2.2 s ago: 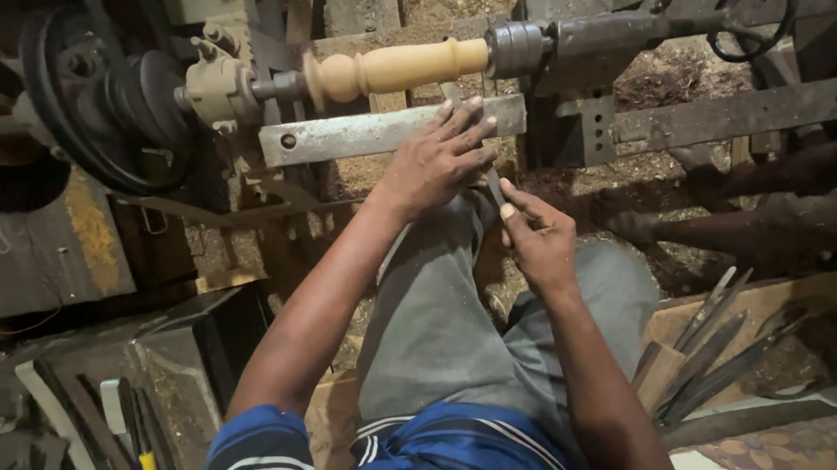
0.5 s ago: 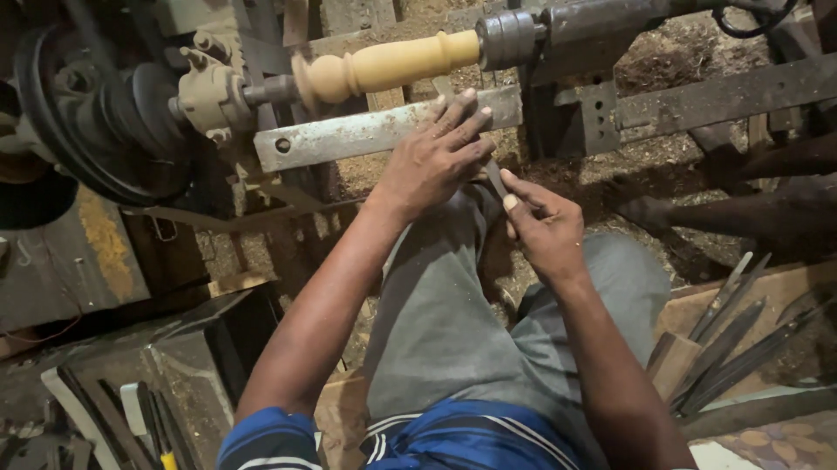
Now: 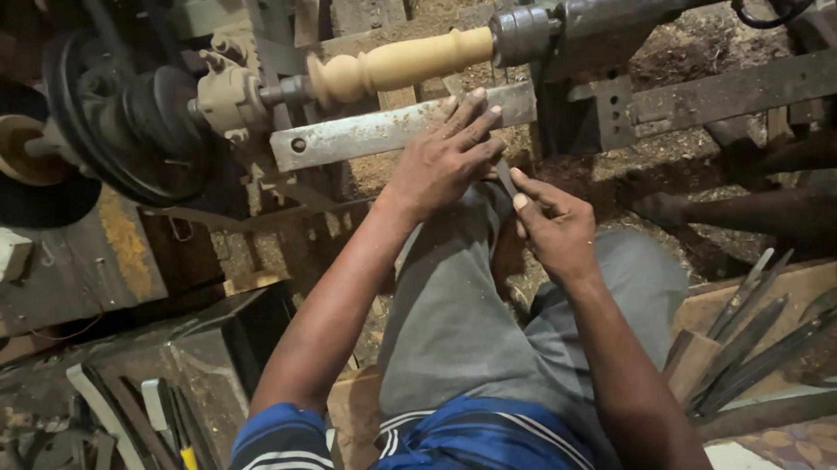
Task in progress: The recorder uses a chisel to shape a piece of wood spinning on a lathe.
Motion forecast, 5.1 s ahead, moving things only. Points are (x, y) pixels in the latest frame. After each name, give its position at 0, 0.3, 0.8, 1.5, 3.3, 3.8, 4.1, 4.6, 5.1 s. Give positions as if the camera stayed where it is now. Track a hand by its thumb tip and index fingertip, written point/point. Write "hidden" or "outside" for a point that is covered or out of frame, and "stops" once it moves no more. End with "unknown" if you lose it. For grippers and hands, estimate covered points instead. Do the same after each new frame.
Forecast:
flat steel chisel: (502, 171) (502, 170) (502, 171) (497, 172) (433, 324) hidden hidden hidden hidden
left hand: (493, 174)/(500, 140) (494, 173)/(500, 141) (491, 174)/(497, 141) (485, 173)/(493, 141) (449, 333)/(443, 297) (362, 375)/(357, 351) (353, 364)/(354, 344) (537, 365)/(539, 309) (410, 338)/(374, 308)
right hand: (517, 201)/(514, 173) (516, 199)/(514, 172) (515, 200)/(513, 173) (512, 200)/(508, 174) (516, 273)/(514, 240) unknown

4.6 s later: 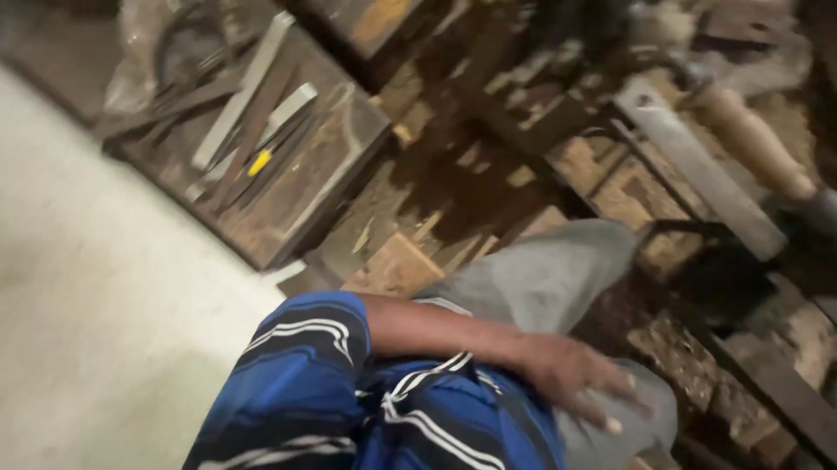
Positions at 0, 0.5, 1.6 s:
left hand: (595, 425)/(629, 399) (500, 307)/(498, 264) (588, 346)/(598, 331)
right hand: (594, 388)/(605, 375) outside (618, 445)/outside

